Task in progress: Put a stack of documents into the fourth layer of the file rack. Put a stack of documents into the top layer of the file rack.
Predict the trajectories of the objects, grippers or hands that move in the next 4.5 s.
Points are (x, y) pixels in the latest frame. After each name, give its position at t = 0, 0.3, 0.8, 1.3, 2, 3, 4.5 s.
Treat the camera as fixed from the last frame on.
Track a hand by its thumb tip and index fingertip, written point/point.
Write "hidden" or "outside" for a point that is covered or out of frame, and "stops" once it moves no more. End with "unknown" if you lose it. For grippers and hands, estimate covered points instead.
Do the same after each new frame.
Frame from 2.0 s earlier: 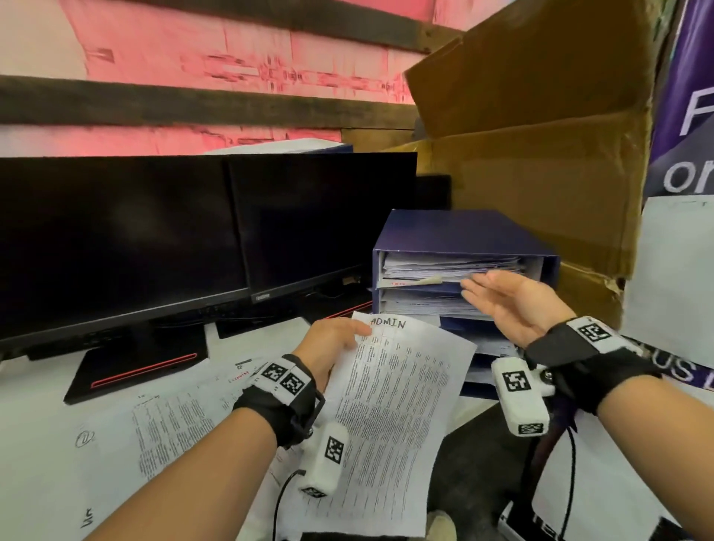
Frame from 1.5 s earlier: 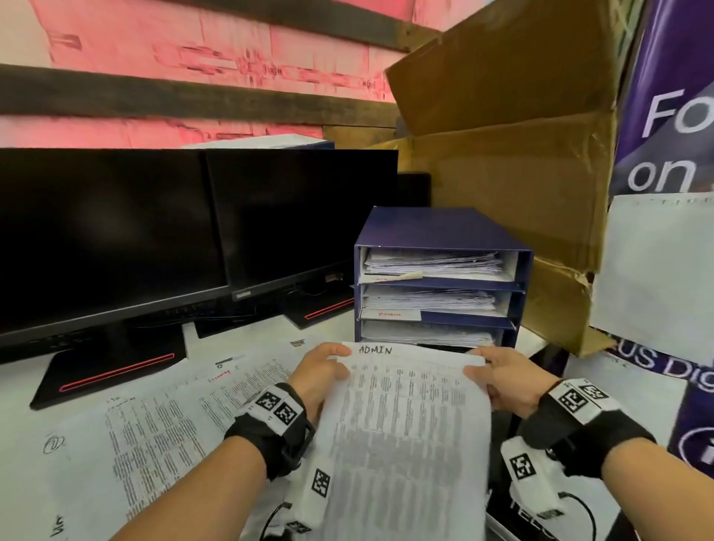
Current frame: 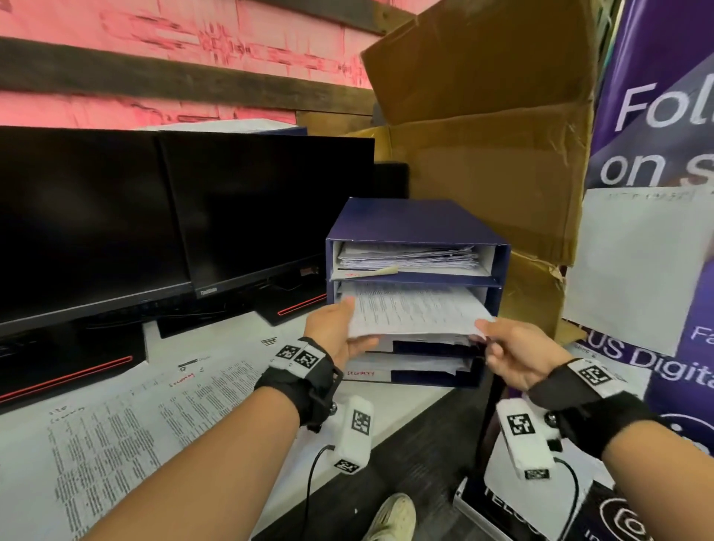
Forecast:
printed table stack marked ADMIN: (413, 309) (398, 294) hidden hidden hidden hidden hidden
document stack with red heading: (212, 402) (212, 402) (238, 423) (204, 434) (193, 429) (204, 445) (196, 359)
left hand: (354, 299)/(359, 307) (325, 314)/(328, 318) (216, 401)/(208, 411) (178, 419)/(150, 422) (142, 394)/(139, 410) (93, 458)/(73, 473) (111, 325)/(134, 319)
right hand: (475, 324)/(482, 321) (442, 307)/(440, 296) (323, 376)/(329, 381) (291, 448)/(296, 410) (273, 394)/(275, 388) (283, 395)/(275, 393) (288, 335)/(281, 329)

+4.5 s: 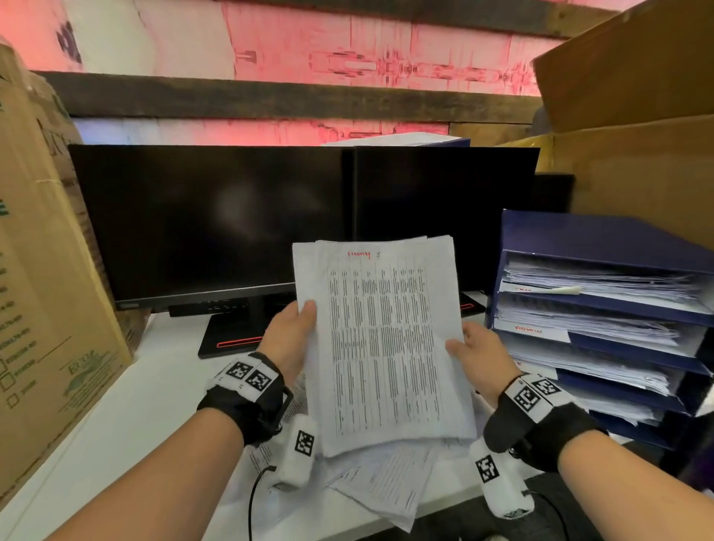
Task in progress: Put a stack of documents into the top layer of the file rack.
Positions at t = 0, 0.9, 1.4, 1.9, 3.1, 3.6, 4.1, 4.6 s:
document stack with red heading: (383, 344) (447, 384) (556, 494) (577, 486) (563, 395) (564, 397) (564, 397) hidden
document stack marked H.R.: hidden (388, 377) (388, 377) (388, 377) (388, 377) (395, 374) (393, 376) (373, 352)
left hand: (317, 303)/(330, 300) (412, 379)/(411, 370) (519, 471)/(503, 445) (503, 416)/(491, 429) (515, 379)/(507, 375) (369, 385)/(364, 384) (360, 394)/(346, 390) (316, 405)/(323, 389)
right hand: (451, 339)/(442, 332) (521, 396)/(493, 372) (661, 514)/(644, 497) (687, 499)/(673, 488) (624, 411)/(616, 408) (500, 411)/(491, 401) (460, 416)/(462, 405) (412, 374)/(406, 358)

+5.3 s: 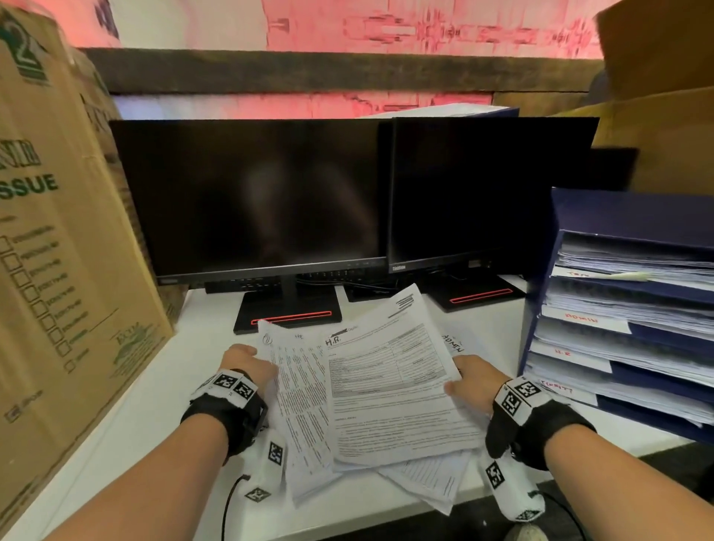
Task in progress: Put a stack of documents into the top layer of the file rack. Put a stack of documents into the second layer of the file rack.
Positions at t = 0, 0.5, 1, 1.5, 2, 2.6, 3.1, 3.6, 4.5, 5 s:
document stack marked H.R.: (385, 385) (369, 350) (392, 318) (454, 335) (581, 450) (650, 476) (643, 471) (643, 407) (636, 354) (638, 359)
left hand: (273, 370)/(263, 360) (291, 312)/(300, 316) (337, 310)/(326, 296) (397, 343)/(420, 330) (512, 450)/(523, 435) (571, 456)/(581, 452) (540, 425)/(550, 428) (556, 355)/(542, 363) (512, 359)/(518, 354) (366, 382)/(350, 384)
right hand: (447, 386)/(433, 374) (420, 346)/(414, 337) (439, 330)/(443, 304) (522, 354)/(503, 332) (690, 483)/(680, 473) outside outside outside (663, 382)/(655, 372) (470, 393)/(473, 380)

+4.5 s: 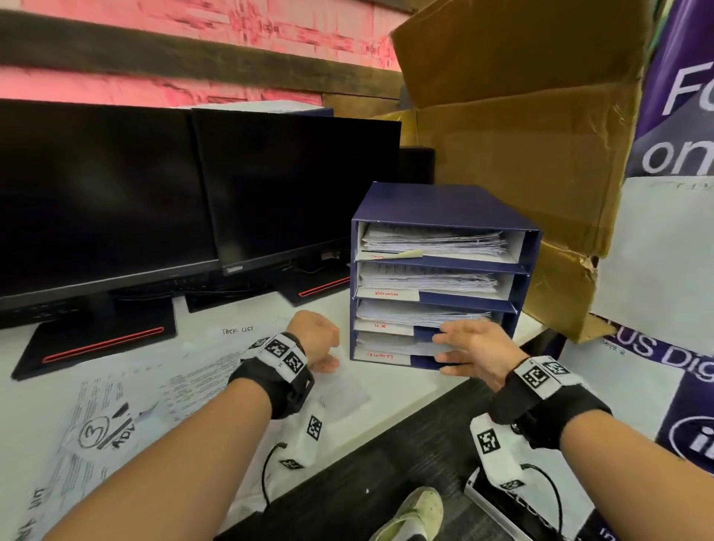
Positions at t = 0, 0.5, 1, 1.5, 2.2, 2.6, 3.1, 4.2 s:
torn table sheets marked ADMIN: (218, 385) (229, 384) (213, 388) (147, 338) (102, 352) (128, 345) (131, 368) (162, 355)
forms marked ADMIN with circled 3: (128, 435) (128, 435) (128, 435) (128, 435) (233, 435) (272, 311) (289, 283) (257, 329)
left hand: (335, 340)/(341, 336) (197, 397)/(178, 404) (152, 399)/(136, 403) (102, 294)/(105, 292) (13, 328)/(25, 338) (35, 338)/(51, 346) (39, 358)/(56, 362) (179, 309)/(193, 323)
right hand: (441, 336)/(438, 329) (300, 382)/(308, 368) (306, 355)/(303, 354) (261, 254)/(247, 257) (278, 382)/(282, 377) (346, 310)/(341, 306) (373, 298)/(368, 292) (323, 365)/(321, 350)

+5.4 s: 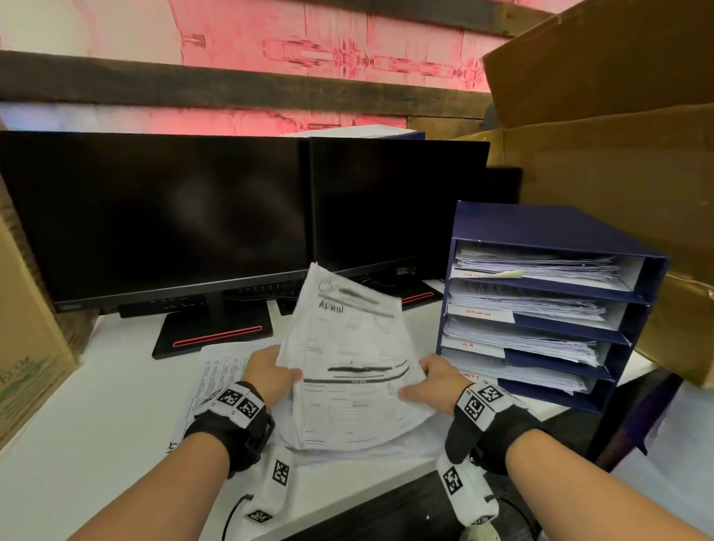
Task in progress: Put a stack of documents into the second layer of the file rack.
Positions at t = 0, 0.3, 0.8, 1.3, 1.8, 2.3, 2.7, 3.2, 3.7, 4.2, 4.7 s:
torn table sheets marked ADMIN: (286, 390) (316, 285) (343, 336) (387, 336) (501, 429) (532, 398) (534, 406) (526, 407) (546, 373) (537, 338) (539, 304)
forms marked ADMIN with circled 3: (351, 366) (349, 311) (351, 337) (394, 335) (531, 426) (561, 396) (559, 402) (551, 405) (570, 368) (558, 334) (560, 301)
left hand: (296, 376)/(301, 362) (287, 325)/(285, 305) (315, 312)/(296, 298) (345, 323)/(339, 311) (461, 387)/(460, 375) (465, 331)/(458, 346) (468, 338)/(459, 352) (452, 342)/(455, 354) (475, 337)/(479, 343) (494, 316)/(470, 330) (484, 304)/(462, 306)
right hand: (400, 393)/(411, 374) (396, 313)/(396, 299) (394, 329)/(403, 302) (450, 346)/(442, 320) (578, 400)/(579, 406) (613, 364)/(600, 363) (614, 376)/(603, 375) (619, 382)/(593, 358) (626, 347)/(610, 321) (616, 338)/(614, 342) (621, 317)/(607, 314)

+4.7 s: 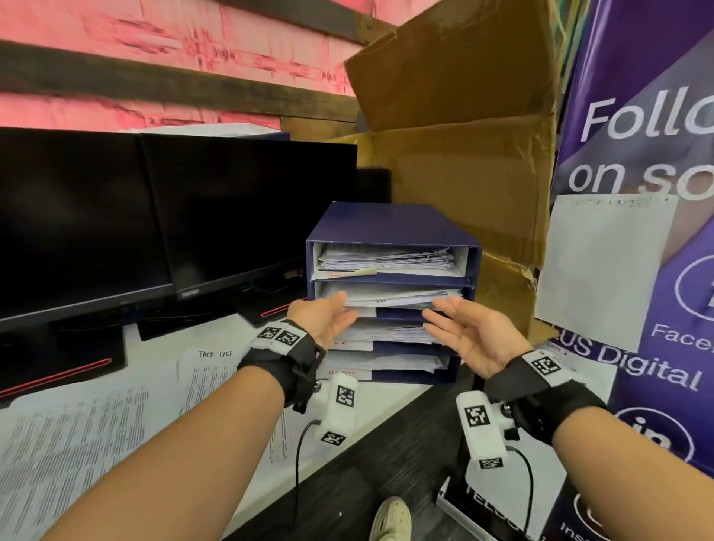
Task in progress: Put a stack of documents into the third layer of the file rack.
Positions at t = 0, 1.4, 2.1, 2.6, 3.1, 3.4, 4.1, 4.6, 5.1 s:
printed sheets marked TASK LIST: (212, 390) (184, 403) (192, 360) (183, 402) (177, 371) (187, 408) (159, 385) (174, 422) (152, 377)
document stack marked Task List: (84, 448) (84, 448) (75, 469) (89, 466) (80, 461) (70, 469) (78, 373) (102, 357) (156, 353)
left hand: (344, 302)/(329, 306) (131, 429)/(144, 418) (4, 464)/outside (8, 524)/outside outside/(22, 412) (2, 402)/(29, 392) (17, 395)/(28, 409) (29, 398)/(46, 375) outside/(9, 368)
right hand: (450, 301)/(441, 300) (246, 407)/(268, 404) (247, 337)/(245, 329) (244, 375)/(238, 369) (230, 323)/(223, 320) (199, 332)/(196, 321) (208, 320)/(197, 321) (216, 344)/(211, 345) (218, 310)/(208, 305)

